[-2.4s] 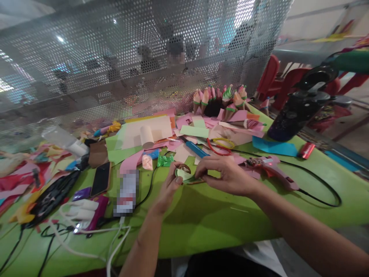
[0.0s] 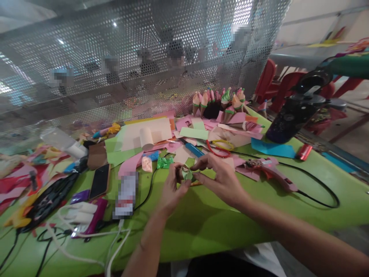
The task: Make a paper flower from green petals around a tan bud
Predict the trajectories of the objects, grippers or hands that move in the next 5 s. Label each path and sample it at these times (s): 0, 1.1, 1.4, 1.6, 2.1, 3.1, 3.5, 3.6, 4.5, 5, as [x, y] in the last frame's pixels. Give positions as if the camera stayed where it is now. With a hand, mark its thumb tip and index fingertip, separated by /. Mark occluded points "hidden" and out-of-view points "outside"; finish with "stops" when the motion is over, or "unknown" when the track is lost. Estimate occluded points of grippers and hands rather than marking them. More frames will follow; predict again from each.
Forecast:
green paper flower bud: [186, 174] [190, 176] [191, 177] [191, 177] [192, 179] [195, 183] [196, 184] [196, 184] [196, 186] [196, 188]
left hand: [191, 178]/[185, 170] [195, 181]/[187, 169] [197, 181]/[188, 170] [197, 182]/[188, 170] [197, 186]/[188, 171] [193, 181]/[190, 178] [191, 178]/[190, 178] [191, 178]/[190, 180] [191, 181]/[191, 181] [192, 181]/[191, 182]
right hand: [195, 173]/[197, 171] [196, 171]/[196, 175] [198, 171]/[195, 174] [198, 171]/[194, 173] [195, 172]/[194, 174] [201, 171]/[197, 181] [200, 173]/[196, 181] [200, 173]/[196, 181] [203, 175]/[195, 181] [199, 176]/[195, 184]

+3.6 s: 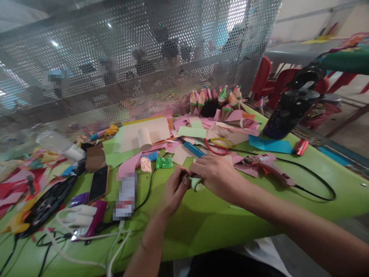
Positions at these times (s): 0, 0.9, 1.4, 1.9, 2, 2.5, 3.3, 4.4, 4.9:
right hand: [199, 171]/[195, 180] [202, 174]/[194, 180] [198, 175]/[194, 182] [193, 175]/[194, 180] [193, 174]/[194, 180] [193, 175]/[192, 181] [191, 177]/[191, 183] [195, 187]/[187, 180] [187, 181]/[190, 177]

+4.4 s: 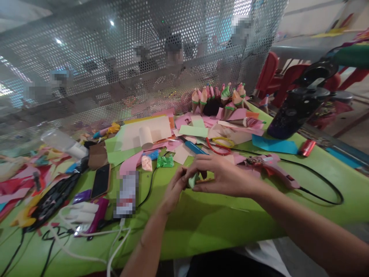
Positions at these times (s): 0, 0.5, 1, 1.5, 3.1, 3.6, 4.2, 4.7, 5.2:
green paper flower bud: [193, 180] [190, 180] [188, 176] [180, 173] [182, 170] [184, 169] [185, 172] [181, 173] [182, 173]
left hand: [188, 174]/[191, 177] [189, 179]/[194, 174] [190, 181]/[192, 173] [180, 175]/[183, 170] [185, 176]/[186, 170] [182, 172]/[186, 174] [187, 175]/[190, 174] [182, 173]/[184, 170] [180, 174]/[184, 171]
right hand: [195, 187]/[187, 181] [187, 181]/[190, 177] [189, 173]/[184, 165] [191, 184]/[188, 182] [193, 173]/[190, 176] [193, 173]/[190, 178] [192, 177]/[194, 185] [193, 178]/[188, 178] [195, 173]/[190, 176]

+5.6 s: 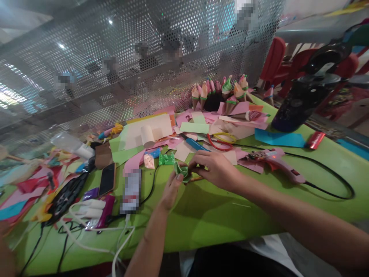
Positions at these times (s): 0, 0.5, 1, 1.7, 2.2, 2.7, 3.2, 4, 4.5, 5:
green paper flower bud: [182, 171] [183, 171] [182, 173] [178, 173] [175, 172] [174, 173] [182, 178] [186, 177] [182, 176] [181, 176]
left hand: [180, 174]/[186, 167] [181, 176]/[185, 169] [180, 173]/[187, 169] [184, 177]/[183, 170] [176, 177]/[180, 170] [175, 176]/[182, 170] [188, 181]/[188, 171] [192, 180]/[192, 173] [183, 182]/[187, 172] [183, 180]/[188, 170]
right hand: [195, 168]/[191, 171] [195, 168]/[191, 171] [193, 170]/[191, 171] [187, 175]/[186, 175] [189, 172]/[186, 171] [190, 175]/[181, 175] [190, 175]/[184, 177] [193, 175]/[192, 180] [190, 173]/[189, 171] [189, 172]/[184, 174]

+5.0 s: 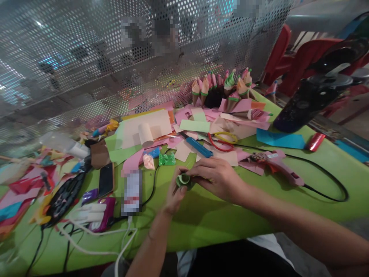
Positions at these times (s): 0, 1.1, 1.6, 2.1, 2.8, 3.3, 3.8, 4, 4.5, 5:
green paper flower bud: [184, 180] [186, 179] [183, 181] [184, 180] [179, 178] [183, 177] [178, 177] [176, 176] stops
pink hot glue gun: [278, 162] [278, 162] [278, 162] [278, 162] [278, 162] [278, 162] [278, 162] [278, 162] [278, 162] [285, 156]
left hand: [186, 186]/[189, 173] [188, 184]/[188, 161] [183, 187]/[187, 163] [186, 185]/[190, 163] [180, 180]/[186, 162] [188, 182]/[190, 164] [184, 173]/[188, 165] [183, 173]/[187, 163] [179, 171]/[184, 162] [179, 172]/[183, 161]
right hand: [192, 177]/[186, 178] [195, 169]/[190, 172] [192, 177]/[189, 181] [189, 177]/[186, 177] [193, 176]/[187, 175] [191, 177]/[187, 183] [192, 179]/[189, 181] [192, 185]/[184, 186] [286, 163]/[289, 159] [291, 167]/[284, 162]

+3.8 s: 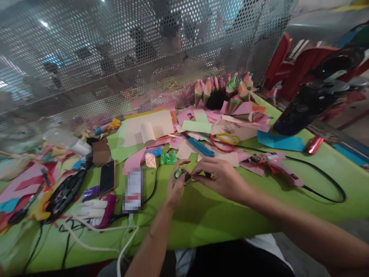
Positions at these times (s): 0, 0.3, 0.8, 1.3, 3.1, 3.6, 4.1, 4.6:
pink hot glue gun: [278, 164] [278, 164] [278, 164] [285, 157] [209, 177] [206, 179] [208, 175] [209, 178]
right hand: [194, 177]/[191, 179] [194, 183]/[186, 184] [286, 164]/[288, 160] [290, 168]/[283, 163] [210, 186]/[218, 186] [208, 187]/[218, 189] [209, 184]/[218, 186] [210, 187]/[218, 189]

